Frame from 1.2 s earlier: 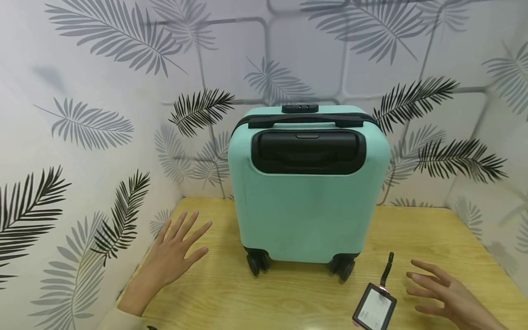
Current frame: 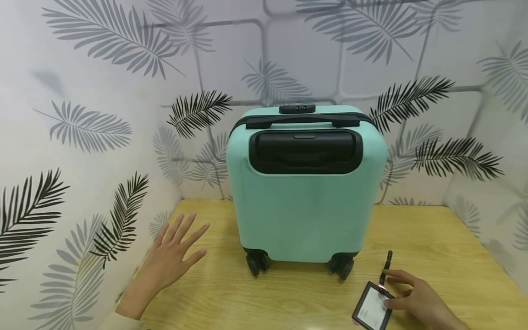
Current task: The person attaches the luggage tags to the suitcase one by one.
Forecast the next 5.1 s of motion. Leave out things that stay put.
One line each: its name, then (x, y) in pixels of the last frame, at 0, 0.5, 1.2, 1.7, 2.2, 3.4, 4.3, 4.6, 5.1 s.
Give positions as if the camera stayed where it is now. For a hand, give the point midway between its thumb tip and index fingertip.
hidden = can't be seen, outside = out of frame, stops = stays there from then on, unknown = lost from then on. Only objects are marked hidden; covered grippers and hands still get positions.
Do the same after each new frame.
black and pink luggage tag: (373, 308) (372, 307) (371, 307) (374, 306) (372, 299) (372, 289) (359, 271) (355, 267) (352, 255)
left hand: (213, 232) (216, 226) (208, 212) (203, 205) (205, 204) (214, 206) (230, 204) (233, 204) (246, 204)
right hand: (375, 275) (369, 279) (368, 278) (371, 275) (375, 271) (376, 261) (365, 247) (363, 243) (363, 234)

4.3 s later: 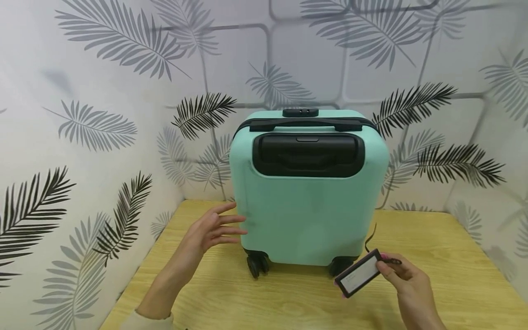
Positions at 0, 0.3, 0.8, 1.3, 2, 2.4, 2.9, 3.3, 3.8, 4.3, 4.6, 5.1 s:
black and pink luggage tag: (360, 274) (356, 270) (353, 258) (351, 255) (345, 251) (342, 250) (330, 247) (337, 249) (329, 237) (330, 213) (331, 193) (335, 178)
left hand: (232, 205) (236, 205) (248, 205) (261, 204) (278, 195) (294, 191) (320, 196) (324, 203) (322, 200) (319, 181) (318, 169) (319, 158)
right hand: (366, 251) (364, 247) (365, 237) (364, 233) (358, 224) (352, 221) (339, 215) (336, 205) (329, 204) (331, 182) (334, 165) (336, 148)

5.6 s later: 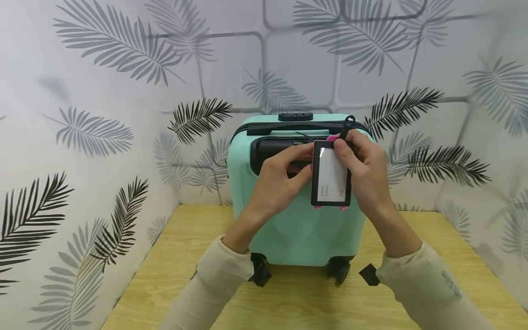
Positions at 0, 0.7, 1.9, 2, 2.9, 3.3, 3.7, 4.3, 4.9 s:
black and pink luggage tag: (332, 173) (327, 167) (324, 166) (323, 165) (319, 160) stops
left hand: (314, 157) (299, 145) (285, 115) (287, 116) (298, 122) (298, 123) (296, 128) stops
right hand: (329, 144) (323, 139) (317, 139) (316, 138) (313, 134) stops

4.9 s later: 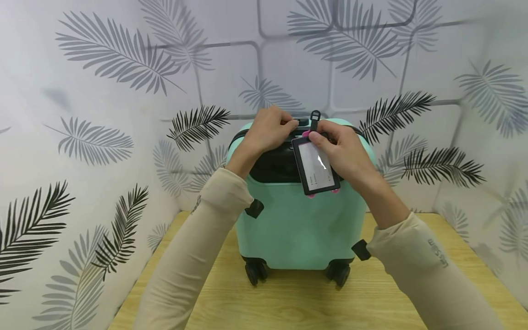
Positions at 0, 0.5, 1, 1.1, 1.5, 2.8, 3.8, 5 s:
black and pink luggage tag: (316, 165) (310, 166) (309, 167) (309, 166) (309, 169) (310, 168) (312, 165) (305, 155)
left hand: (292, 133) (296, 125) (296, 125) (295, 124) (294, 120) (296, 125) (295, 124) (291, 122)
right hand: (308, 140) (304, 142) (305, 138) (307, 138) (308, 142) (306, 141) (304, 138) (299, 128)

